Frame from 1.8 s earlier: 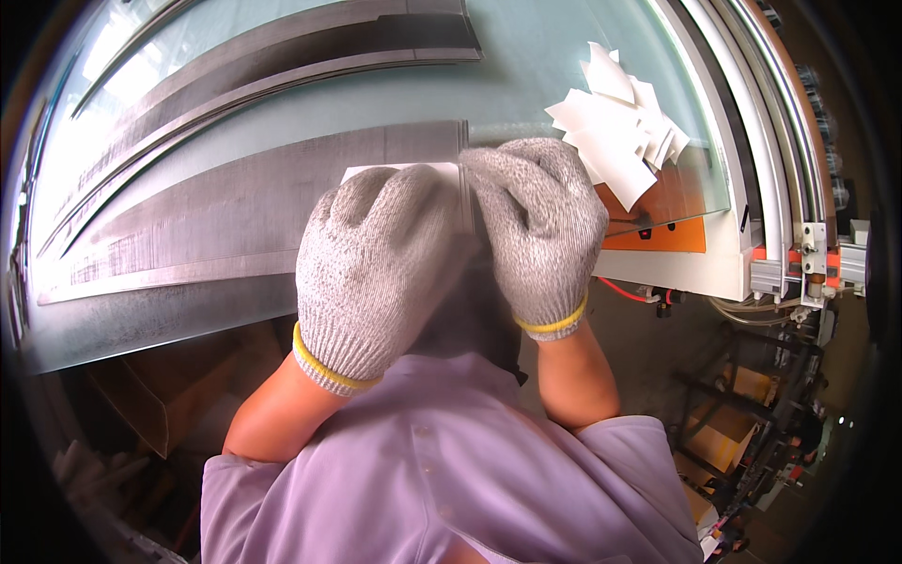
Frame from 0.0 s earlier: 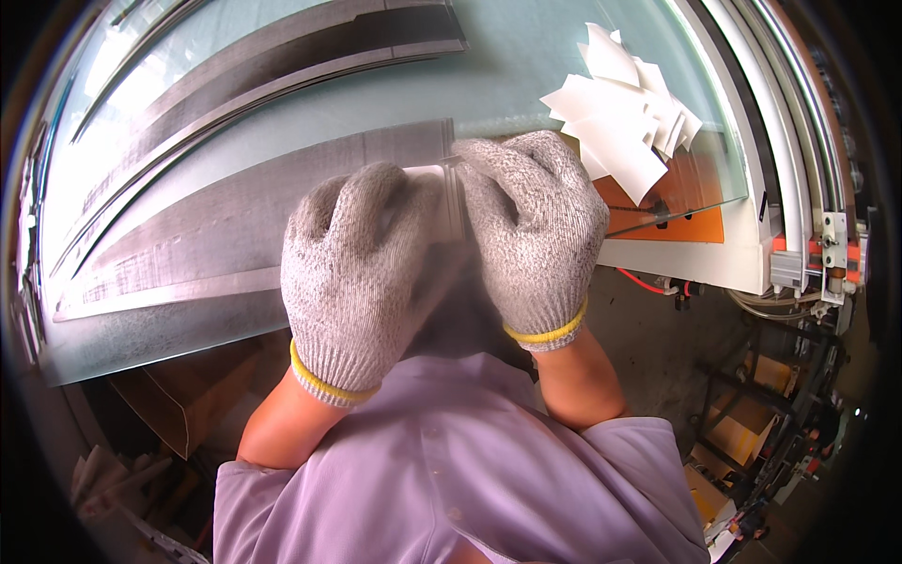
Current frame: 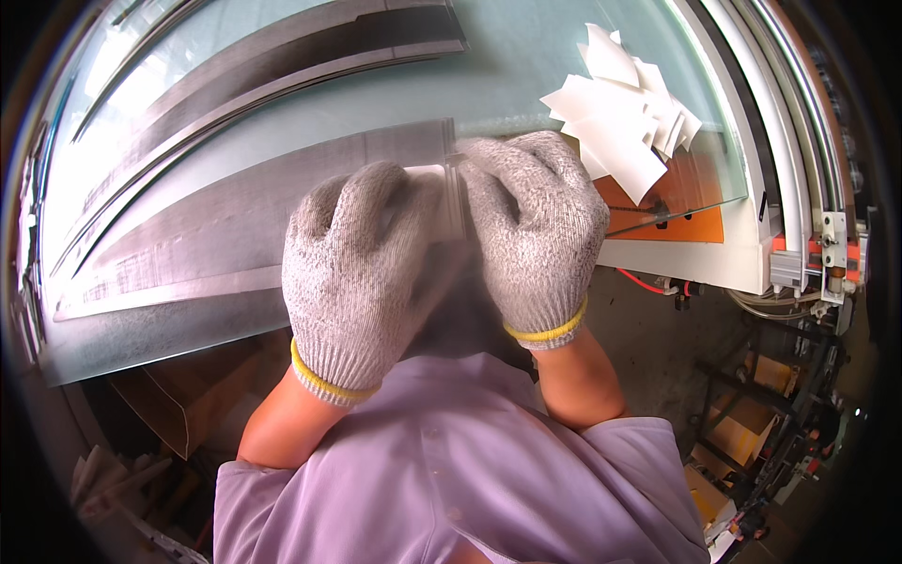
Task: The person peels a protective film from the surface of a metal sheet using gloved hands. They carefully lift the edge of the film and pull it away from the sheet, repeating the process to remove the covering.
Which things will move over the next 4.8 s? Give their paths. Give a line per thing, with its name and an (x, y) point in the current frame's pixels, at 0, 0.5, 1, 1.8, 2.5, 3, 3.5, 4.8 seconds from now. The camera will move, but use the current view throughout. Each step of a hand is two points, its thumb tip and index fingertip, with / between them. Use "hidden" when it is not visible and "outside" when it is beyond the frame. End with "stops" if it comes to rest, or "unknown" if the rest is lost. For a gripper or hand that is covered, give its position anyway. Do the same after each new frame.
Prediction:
long gray metal sheets: (254, 221) (254, 221) (254, 221) (254, 221) (254, 221) (254, 221) (254, 221) (232, 209)
white protective film piece: (434, 190) (434, 190) (434, 190) (434, 190) (425, 265) (613, 107) (613, 107) hidden
small metal blade: (452, 158) hidden hidden (468, 152) hidden hidden (540, 214) hidden
left hand: (434, 249)/(427, 188) (441, 243)/(419, 194) (421, 266)/(402, 205) (367, 248)/(302, 142) (368, 240)/(282, 133) (358, 253)/(325, 159) (433, 248)/(421, 159) (425, 277)/(426, 231)
right hand: (472, 173)/(472, 146) (469, 190)/(464, 167) (516, 158)/(530, 135) (470, 164)/(485, 147) (535, 246)/(531, 264) (552, 170)/(576, 138) (562, 244)/(562, 212) (446, 150)/(444, 142)

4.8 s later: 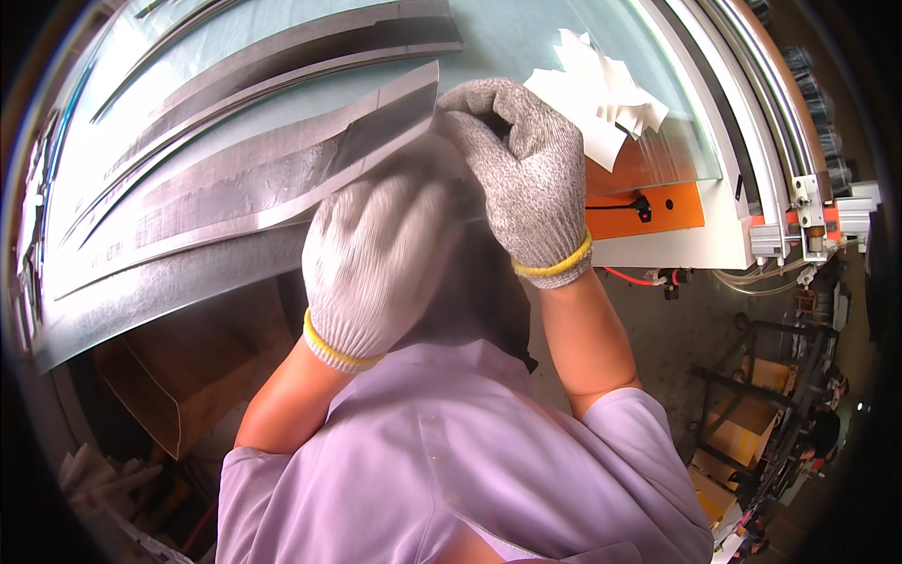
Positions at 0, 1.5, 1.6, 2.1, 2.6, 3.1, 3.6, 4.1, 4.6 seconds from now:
long gray metal sheets: (254, 180) (271, 166) (272, 166) (272, 165) (273, 164) (270, 160) (262, 156) (258, 164) (266, 162)
small metal blade: hidden hidden hidden hidden hidden hidden (486, 128) (461, 127) (466, 124)
left hand: (431, 226)/(434, 181) (395, 183)/(412, 151) (394, 183)/(411, 151) (397, 185)/(411, 153) (397, 185)/(411, 151) (400, 183)/(417, 146) (420, 171)/(438, 133) (409, 184)/(422, 148) (414, 187)/(429, 149)
right hand: (451, 116)/(449, 110) (469, 149)/(467, 138) (486, 139)/(483, 127) (474, 141)/(474, 130) (482, 139)/(479, 126) (482, 140)/(483, 127) (501, 133)/(501, 116) (475, 127)/(474, 116) (479, 129)/(480, 120)

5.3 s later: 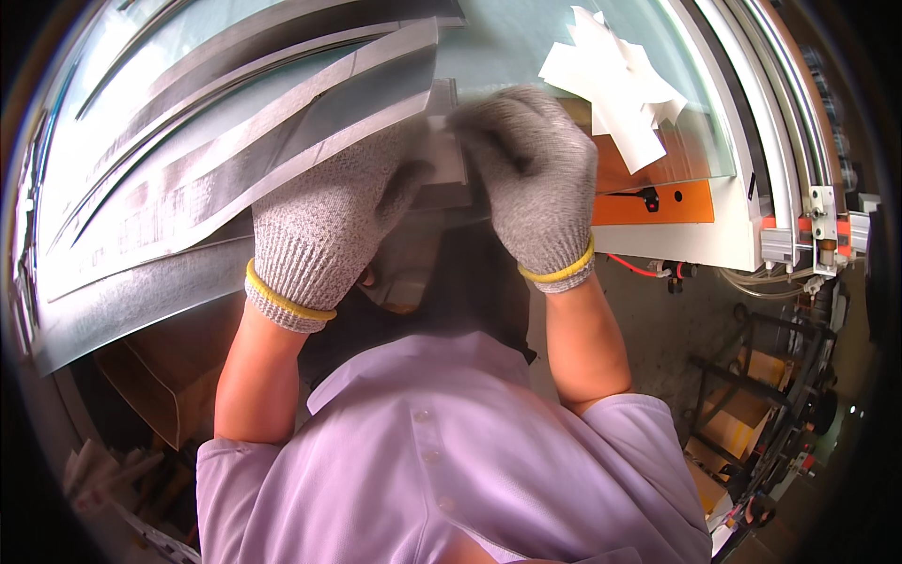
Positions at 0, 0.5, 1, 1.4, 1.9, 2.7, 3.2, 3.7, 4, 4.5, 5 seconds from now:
long gray metal sheets: (247, 154) (239, 159) (232, 164) (230, 161) (228, 159) (236, 138) (233, 121) (261, 145) stops
white protective film piece: (444, 159) (414, 157) (584, 147) (615, 92) (615, 92) hidden hidden hidden hidden hidden hidden
left hand: (405, 175)/(406, 126) (427, 185)/(387, 91) (394, 227)/(338, 112) (383, 206)/(344, 93) (359, 162)/(345, 108) (449, 251)/(469, 210) (387, 117)/(365, 61) (397, 177)/(398, 153) (370, 185)/(404, 155) (370, 185)/(404, 151) (354, 187)/(400, 155)
right hand: (468, 134)/(465, 118) (447, 130)/(461, 113) (648, 116)/(643, 117) (518, 152)/(540, 99) (518, 148)/(520, 130) (472, 93)/(456, 67) (526, 106)/(522, 91) (488, 123)/(490, 112) (487, 117)/(489, 102) (483, 131)/(485, 120) (519, 120)/(523, 109)

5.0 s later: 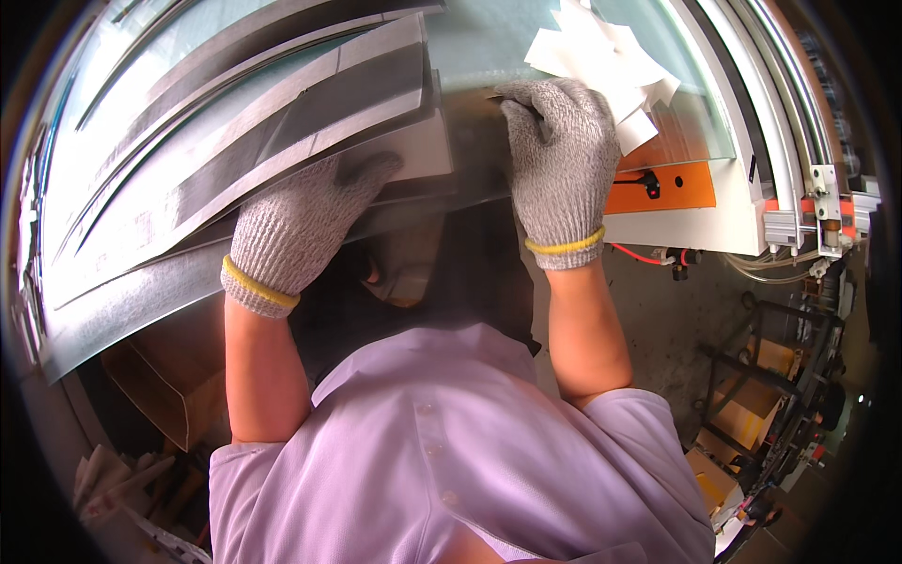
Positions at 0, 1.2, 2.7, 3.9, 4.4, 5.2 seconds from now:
left hand: (346, 180)/(390, 147) (397, 200)/(347, 91) (382, 149)/(395, 115) (373, 152)/(380, 115) stops
right hand: (507, 106)/(510, 95) (506, 159)/(517, 102) (455, 91)/(449, 80) (452, 107)/(452, 99) (454, 108)/(450, 99) (442, 120)/(441, 106)

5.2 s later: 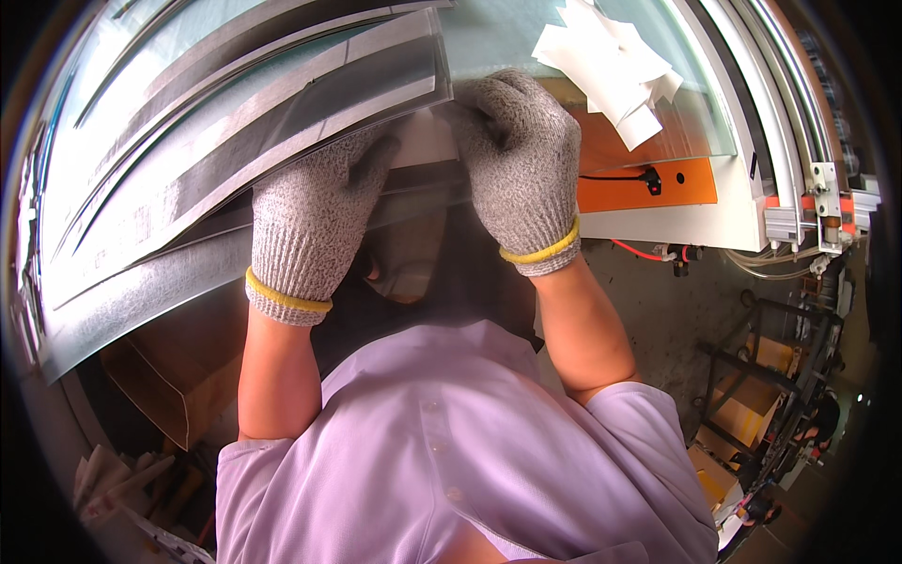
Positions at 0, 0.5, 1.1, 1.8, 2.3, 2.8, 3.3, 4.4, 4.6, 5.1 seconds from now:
long gray metal sheets: (254, 134) (245, 133) (232, 146) (234, 154) (237, 150) (241, 145) (236, 153) (247, 144) (237, 152) (241, 138)
white protective film piece: (423, 140) (423, 140) (383, 138) (600, 55) (600, 55) (600, 55) hidden hidden hidden hidden
small metal blade: hidden (483, 91) hidden hidden (520, 168) (497, 140) (467, 106) hidden hidden (464, 97)
left hand: (379, 149)/(381, 111) (389, 147)/(356, 97) (400, 156)/(353, 98) (396, 212)/(354, 111) (424, 207)/(419, 105) (424, 196)/(394, 94) (417, 231)/(414, 165) (412, 230)/(418, 179) (446, 250)/(454, 196) (396, 149)/(406, 120)
right hand: (448, 112)/(448, 99) (490, 103)/(488, 89) (424, 122)/(423, 112) (530, 138)/(543, 91) (536, 188)/(539, 167) (524, 133)/(525, 123) (477, 102)/(474, 92) (459, 95)/(455, 81) (457, 85)/(452, 66) (488, 100)/(485, 88)

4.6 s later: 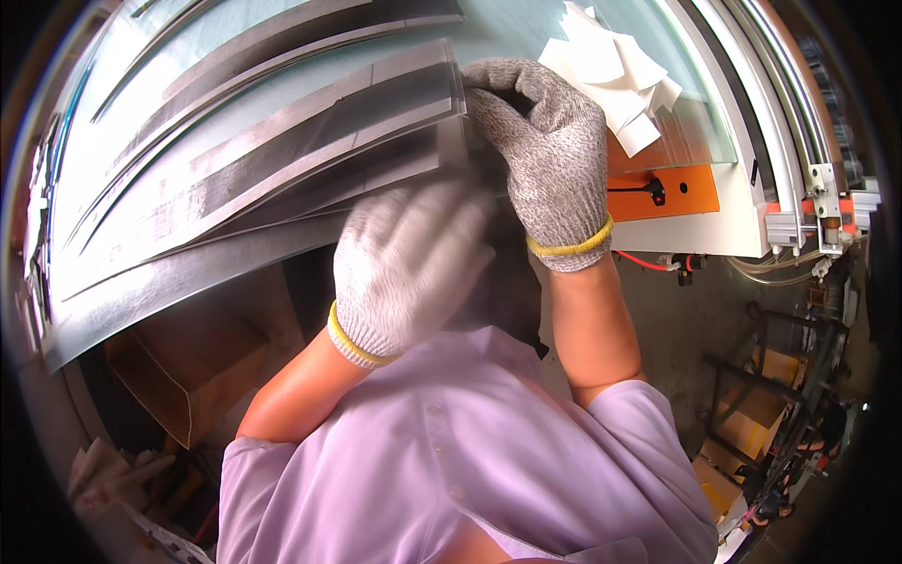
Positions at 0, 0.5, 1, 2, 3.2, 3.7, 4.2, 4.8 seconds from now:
long gray metal sheets: (261, 149) (263, 138) (270, 140) (275, 148) (259, 164) (258, 190) (272, 189) (234, 163)
small metal blade: hidden (472, 107) (473, 103) (472, 111) hidden (590, 71) (404, 79) (518, 61)
left hand: (453, 250)/(462, 199) (408, 154)/(418, 128) (412, 155)/(432, 128) (410, 159)/(427, 132) (422, 171)/(434, 139) (454, 226)/(446, 182) (453, 257)/(438, 199) (346, 157)/(338, 99)
right hand: (465, 95)/(462, 78) (495, 110)/(492, 99) (492, 110)/(490, 102) (487, 118)/(490, 110) (509, 128)/(502, 110) (590, 86)/(586, 52) (368, 131)/(388, 92) (519, 67)/(524, 14)

